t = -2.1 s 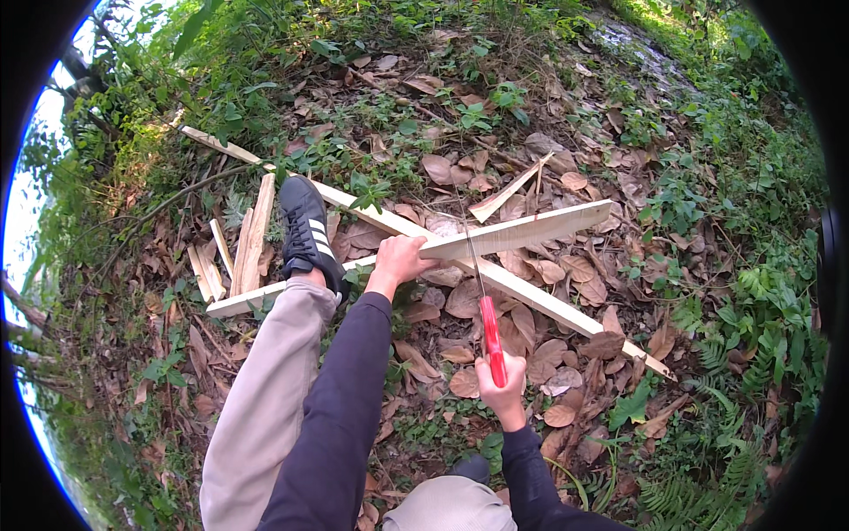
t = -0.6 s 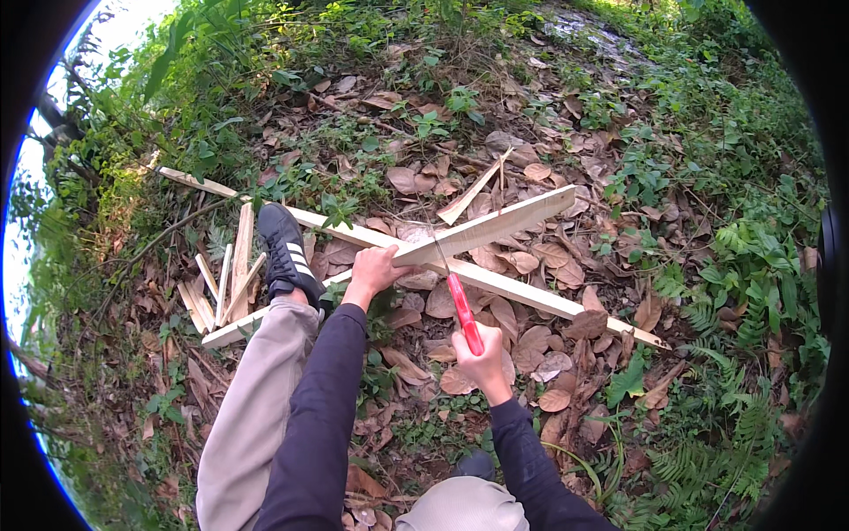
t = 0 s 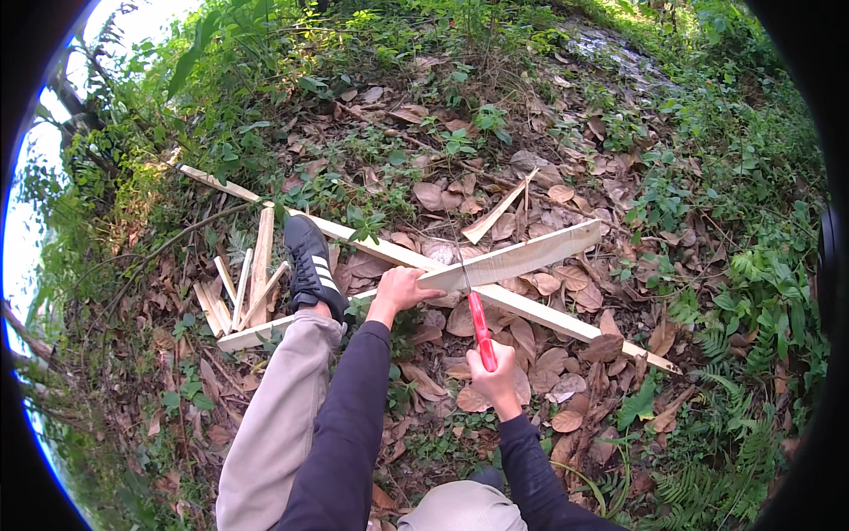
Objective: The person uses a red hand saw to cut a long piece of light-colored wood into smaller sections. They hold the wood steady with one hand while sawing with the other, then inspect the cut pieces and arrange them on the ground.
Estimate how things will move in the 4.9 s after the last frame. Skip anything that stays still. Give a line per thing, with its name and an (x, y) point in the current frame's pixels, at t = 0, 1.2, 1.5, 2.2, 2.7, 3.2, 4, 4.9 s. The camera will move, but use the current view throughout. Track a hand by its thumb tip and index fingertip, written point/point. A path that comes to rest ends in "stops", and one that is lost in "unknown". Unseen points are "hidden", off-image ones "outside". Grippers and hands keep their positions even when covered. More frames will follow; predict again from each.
red-handled hand saw: (472, 296) (480, 310) (479, 299) (478, 290) (490, 334) (482, 293) (507, 315) (486, 323)
left hand: (443, 295)/(424, 276) (446, 295)/(423, 275) (436, 280)/(415, 265) (443, 283)/(419, 270) (445, 282)/(420, 270) (442, 277)/(418, 262) (442, 282)/(416, 268) (442, 287)/(415, 274)
right hand: (471, 350)/(481, 363) (480, 367)/(492, 379) (484, 351)/(497, 362) (481, 348)/(490, 360) (488, 389)/(495, 400) (484, 343)/(493, 356) (509, 376)/(515, 390) (488, 379)/(499, 391)

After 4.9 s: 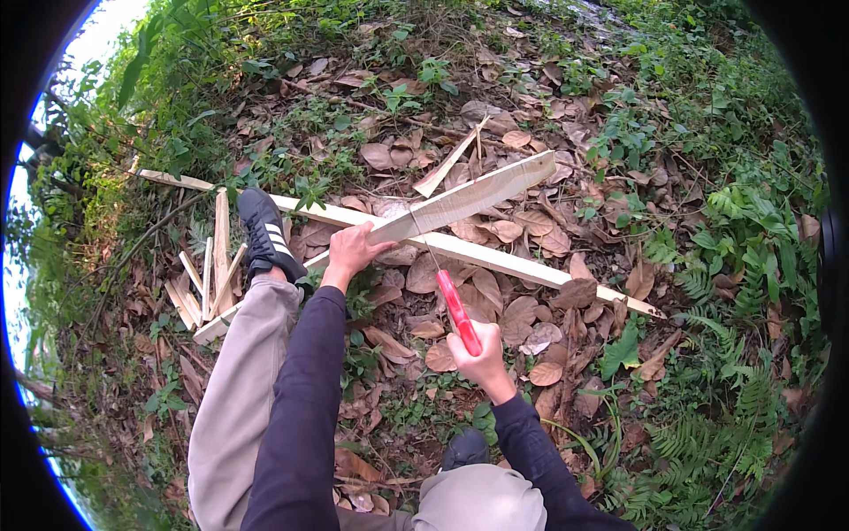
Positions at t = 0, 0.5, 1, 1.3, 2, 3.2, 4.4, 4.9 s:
red-handled hand saw: (442, 275) (446, 287) (451, 323) (450, 293) (453, 292) (489, 149) (462, 128) (452, 133)
long wide wooden plank: (370, 239) (369, 241) (370, 245) (366, 238) (364, 244) (356, 285) (369, 255) (374, 263)
left hand: (399, 244)/(371, 234) (396, 248)/(371, 235) (396, 246)/(370, 232) (392, 244)/(368, 228) (369, 228)/(348, 218) (385, 275)/(385, 255) (387, 259)/(379, 247) (389, 247)/(377, 260)
right hand: (450, 335)/(464, 347) (456, 356)/(463, 367) (458, 390)/(469, 402) (462, 358)/(474, 369) (465, 357)/(479, 365) (596, 206)/(608, 242) (462, 177)/(472, 181) (449, 186)/(454, 188)

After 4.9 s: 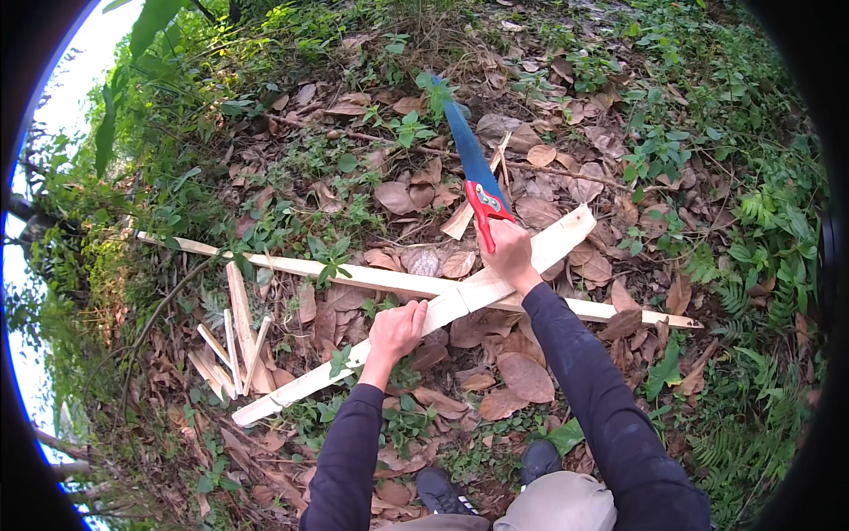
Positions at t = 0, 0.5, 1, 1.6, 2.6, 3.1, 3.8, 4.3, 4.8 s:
red-handled hand saw: (475, 166) (469, 169) (468, 168) (449, 176) (503, 292) (481, 332) (479, 322) (514, 307) (492, 333)
long wide wooden plank: (411, 323) (415, 323) (396, 346) (435, 344) (398, 326) (392, 314) (396, 305) (409, 316) (400, 308)
left hand: (426, 305)/(414, 318) (433, 311)/(416, 318) (453, 327)/(413, 329) (460, 328)/(430, 342) (408, 332)/(399, 315) (405, 317)/(396, 297) (427, 300)/(410, 292) (435, 322)/(412, 300) (428, 308)/(409, 287)
right hand: (480, 228)/(486, 229) (474, 230)/(485, 235) (480, 224)/(494, 231) (460, 235)/(470, 238) (530, 353)/(535, 354) (502, 388)/(506, 393) (498, 373)/(506, 380) (534, 383)/(535, 390) (512, 387)/(514, 390)

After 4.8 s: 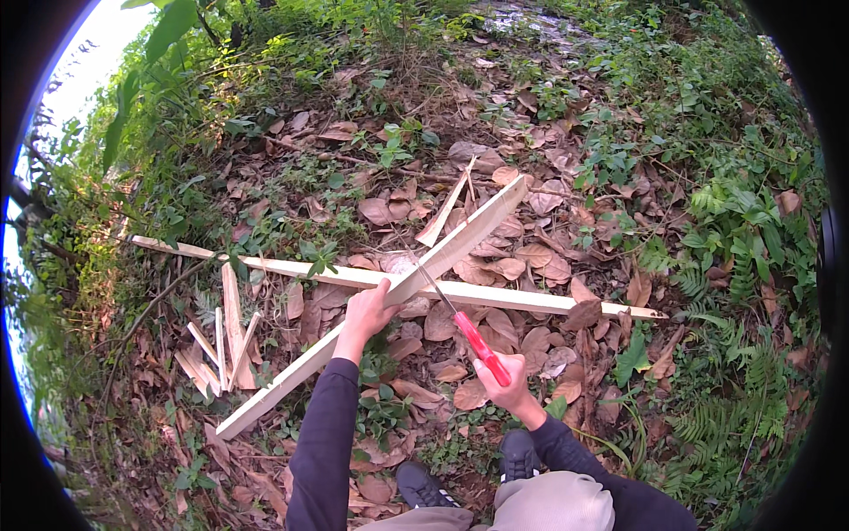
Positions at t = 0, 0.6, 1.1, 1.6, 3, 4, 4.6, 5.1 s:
red-handled hand saw: (456, 315) (463, 339) (484, 326) (478, 314) (440, 244) stops
long wide wooden plank: (377, 307) (374, 291) (378, 296) (359, 317) (387, 370) (394, 381) (325, 362) (353, 323)
short wide wooden offcut: hidden hidden hidden hidden hidden hidden (505, 349) (531, 346)
left hand: (401, 307)/(385, 288) (392, 304)/(375, 284) (394, 314)/(375, 292) (389, 326)/(370, 306) (382, 399)/(368, 377) (368, 409)/(356, 393) (374, 373)/(364, 350) (399, 338)/(382, 303)
right hand: (478, 363)/(480, 367) (490, 382)/(496, 386) (529, 380)/(534, 387) (532, 367)/(530, 371) (450, 339)/(472, 352) (493, 366)/(482, 345) (495, 360)/(488, 327) (542, 322)/(561, 294)

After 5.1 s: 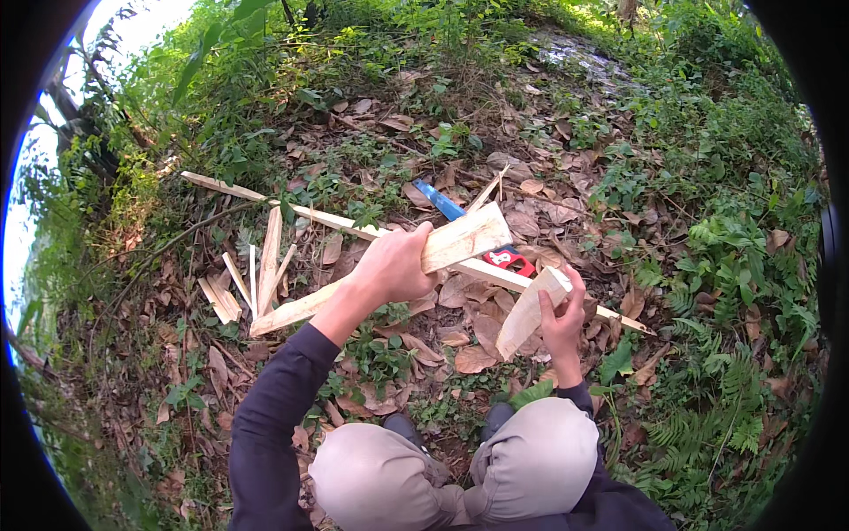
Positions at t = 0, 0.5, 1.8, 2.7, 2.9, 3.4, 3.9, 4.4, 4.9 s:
long wide wooden plank: (385, 272) (350, 119) (322, 92) (367, 138) stops
short wide wooden offcut: (531, 313) (526, 320) (431, 322) (370, 332) (298, 344) (232, 252) (261, 264) (259, 275) (262, 281)
left hand: (431, 268)/(423, 240) (341, 62)/(325, 67) (212, 84)/(203, 89) (386, 352)/(374, 338) (318, 334)/(301, 328) (248, 263)/(229, 248) (290, 280)/(263, 259) (291, 283)/(257, 262) (259, 279)/(246, 286)
right hand: (543, 294)/(562, 273) (543, 295)/(559, 280) (484, 306)/(460, 299) (409, 322)/(386, 288) (434, 334)/(420, 304) (446, 345)/(458, 326) (437, 346)/(446, 326) (433, 349)/(443, 327) (442, 349)/(448, 328)

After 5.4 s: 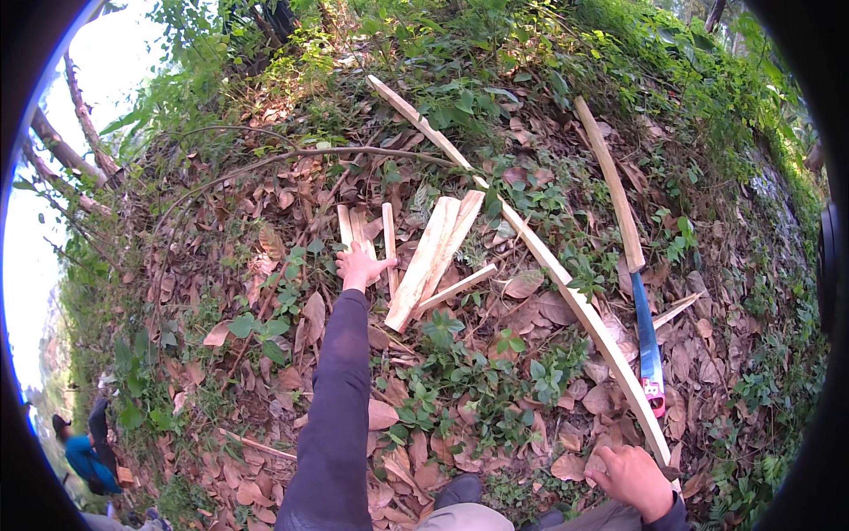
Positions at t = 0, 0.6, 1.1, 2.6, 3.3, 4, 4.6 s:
short wide wooden offcut: (423, 263) (423, 263) (423, 263) (423, 263) (423, 263) (422, 265) (502, 280)
bunch of thin wooden sticks: (357, 239) (358, 246) (347, 251) (569, 423) (478, 408) (487, 414) (487, 414)
left hand: (394, 263)/(350, 244) (382, 255)/(346, 250) (357, 252)/(346, 259) (543, 449)/(546, 430) (429, 369)/(423, 356) (443, 279)/(422, 269) (506, 263)/(490, 259)
right hand: (588, 478)/(604, 460) (590, 476)/(606, 458) (595, 477)/(611, 462) (561, 418)/(558, 399) (483, 430)/(499, 400) (561, 432)/(569, 414) (554, 336)/(553, 317)

